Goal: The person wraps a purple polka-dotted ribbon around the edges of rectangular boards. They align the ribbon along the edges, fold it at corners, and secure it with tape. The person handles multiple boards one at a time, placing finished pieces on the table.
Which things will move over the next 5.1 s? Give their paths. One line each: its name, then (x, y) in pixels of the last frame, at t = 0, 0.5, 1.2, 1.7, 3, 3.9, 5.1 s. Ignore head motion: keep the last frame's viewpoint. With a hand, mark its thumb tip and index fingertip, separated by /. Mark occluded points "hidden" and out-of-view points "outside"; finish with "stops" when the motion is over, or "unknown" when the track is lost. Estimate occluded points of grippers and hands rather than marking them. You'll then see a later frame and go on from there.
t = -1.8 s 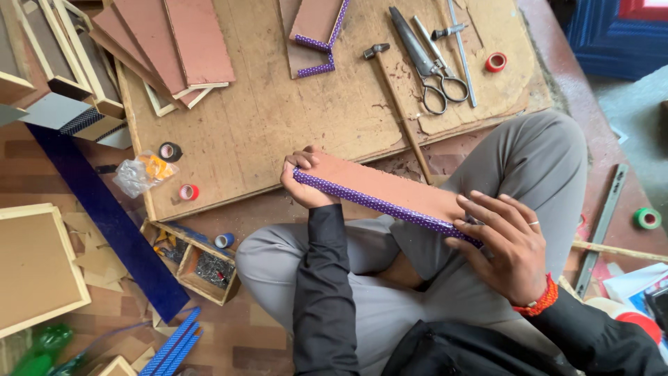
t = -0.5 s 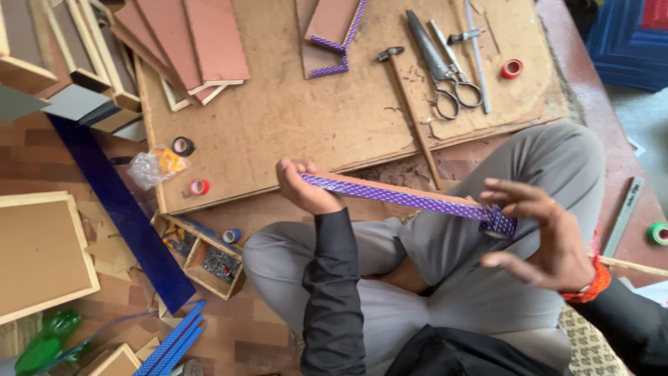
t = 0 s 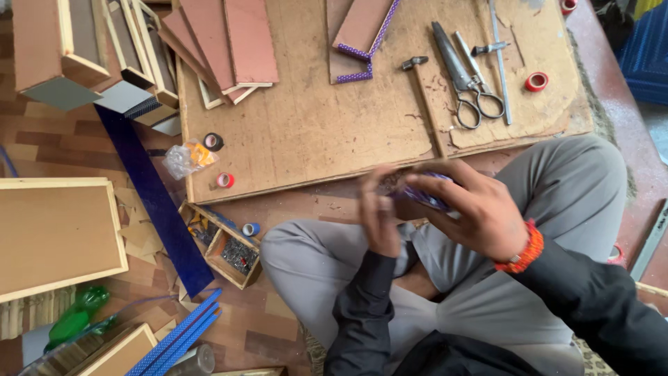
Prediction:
pink rectangular board with purple dotted edging: (409, 198) (405, 199) (415, 216) (414, 219) (414, 211) (411, 195) (405, 221)
roll of purple polka-dot tape: (426, 188) (407, 170) (475, 252) (477, 257) (472, 249) (469, 234) (475, 263)
left hand: (379, 199)/(380, 176) (386, 184)/(394, 172) (378, 196)/(394, 190) (376, 204)/(392, 198) (391, 195)/(403, 182) (393, 175)/(392, 160) (458, 261)/(403, 202)
right hand: (423, 210)/(411, 178) (401, 188)/(410, 156) (465, 266)/(430, 215) (467, 272)/(432, 221) (464, 264)/(429, 213) (460, 245)/(444, 200) (469, 278)/(435, 218)

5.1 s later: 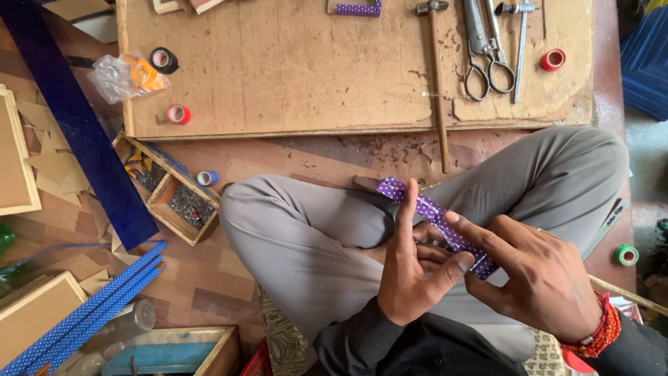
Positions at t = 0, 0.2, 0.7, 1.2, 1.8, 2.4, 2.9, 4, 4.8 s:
pink rectangular board with purple dotted edging: (409, 205) (403, 206) (408, 213) (415, 204) (414, 203) (413, 202) (420, 197) (386, 180) (398, 191)
roll of purple polka-dot tape: (482, 262) (482, 258) (482, 252) (482, 242) (480, 242) (479, 238) (485, 259) (572, 83) (568, 82)
thin clear strip: (430, 94) (430, 94) (423, 93) (454, 167) (452, 191) (475, 107) (493, 43) stops
left hand: (468, 259)/(407, 181) (470, 257)/(398, 181) (472, 257)/(390, 185) (478, 250)/(392, 175) (477, 249)/(391, 176) (475, 250)/(391, 174) (444, 231)/(413, 168) (407, 183)/(390, 155) (394, 204)/(413, 188)
right hand: (468, 274)/(449, 208) (467, 273)/(461, 207) (434, 105)/(433, 90) (477, 116)/(483, 111) (484, 161)/(503, 138) (470, 240)/(457, 202) (485, 240)/(477, 245) (550, 96)/(561, 63) (427, 208)/(437, 171)

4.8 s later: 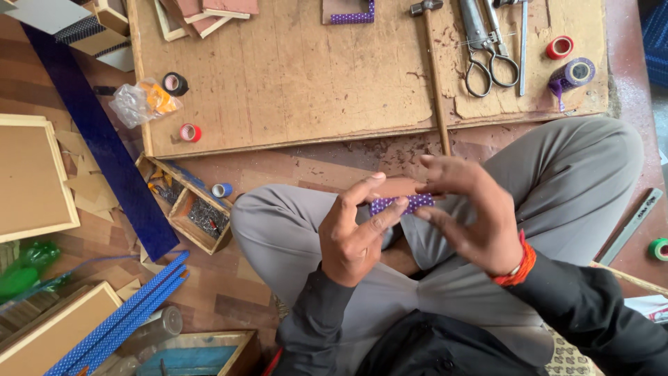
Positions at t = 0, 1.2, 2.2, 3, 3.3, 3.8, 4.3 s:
pink rectangular board with purple dotted edging: (397, 196) (390, 205) (375, 204) outside stops
roll of purple polka-dot tape: (575, 74) (575, 74) (575, 74) (575, 74) (575, 74) (574, 72) (521, 179)
left hand: (390, 211)/(405, 195) (386, 235)/(367, 214) (283, 170)/(279, 161) (282, 132)/(279, 123) (306, 151)/(305, 139) (442, 159)/(441, 136) (507, 209)/(542, 187)
right hand: (422, 214)/(429, 176) (418, 247)/(402, 207) (435, 215)/(426, 197) (419, 103)/(410, 79) (589, 54)/(600, 34) (597, 60)/(567, 48) (517, 161)/(481, 160)

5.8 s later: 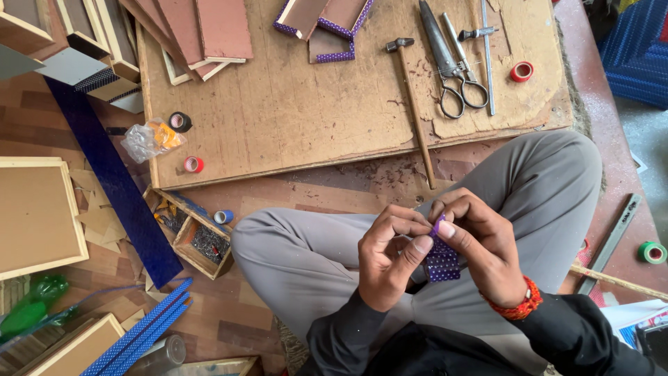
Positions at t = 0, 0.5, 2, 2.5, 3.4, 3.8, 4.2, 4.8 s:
roll of purple polka-dot tape: (443, 261) (438, 270) (434, 277) (426, 273) (402, 271) (374, 239) (367, 248) (329, 253)
left hand: (426, 239)/(426, 236) (415, 243)/(415, 240) (402, 245)/(412, 231) (393, 251)/(405, 247) (376, 250)/(357, 236) (360, 230)/(353, 212) (340, 241)/(311, 203) (307, 239)/(306, 238)
right hand: (443, 228)/(444, 231) (436, 231)/(436, 233) (428, 239)/(428, 242) (425, 243)/(426, 239) (411, 236)/(410, 234) (379, 257)/(382, 201) (377, 271)/(387, 236) (349, 262)/(332, 229)

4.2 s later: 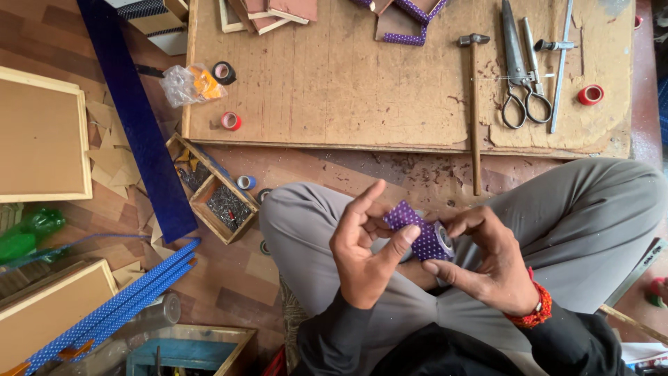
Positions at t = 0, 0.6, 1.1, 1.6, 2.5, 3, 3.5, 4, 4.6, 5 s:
roll of purple polka-dot tape: (434, 242) (390, 240) (316, 197) (316, 201) (328, 204) (372, 224) (401, 203) (458, 222) (459, 211) (458, 215)
pink rectangular board with wooden rim: (292, 9) (292, 9) outside outside (367, 4) (411, 163) (401, 169) (419, 172) stops
left hand: (412, 230)/(384, 185) (370, 222)/(365, 221) (302, 192)/(298, 195) (305, 197)/(301, 197) (311, 199)/(308, 199) (352, 208)/(346, 207) (390, 175)/(379, 176) (410, 159)/(397, 164) stops
right hand: (434, 268)/(453, 234) (418, 253)/(403, 216) (271, 33)/outside outside (379, 82)/(387, 45) (424, 158)/(437, 141) (401, 215)/(419, 180) (445, 230)/(451, 206) (447, 221)/(455, 196) (443, 224)/(453, 198)

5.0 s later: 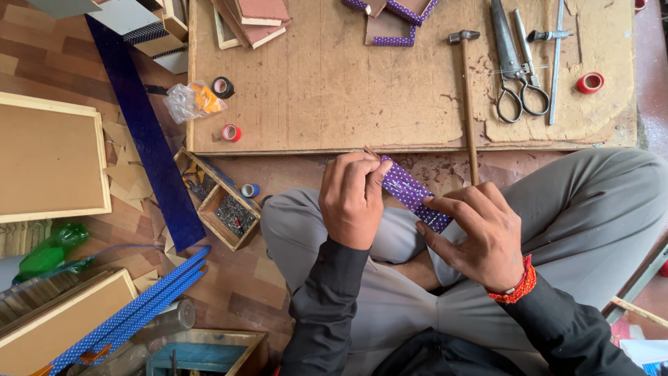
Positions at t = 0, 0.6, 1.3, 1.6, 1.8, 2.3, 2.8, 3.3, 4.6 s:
roll of purple polka-dot tape: (435, 215) (432, 207) (444, 207) (436, 201) (432, 202) (434, 198) (434, 197) (432, 197) (439, 193)
left hand: (388, 161)/(374, 165) (389, 156)/(375, 162) (385, 151)/(379, 154) (384, 154)/(375, 157) (381, 156)/(373, 159) (379, 157)/(373, 158) (378, 155)/(372, 160) (380, 155)/(372, 159) (402, 161)/(349, 128)
right hand: (423, 224)/(429, 199) (420, 216)/(431, 194) (430, 216)/(444, 192) (426, 210)/(437, 188) (422, 208)/(435, 187) (422, 206)/(439, 184) (423, 205)/(442, 186) (422, 206)/(442, 185) (423, 204)/(437, 180)

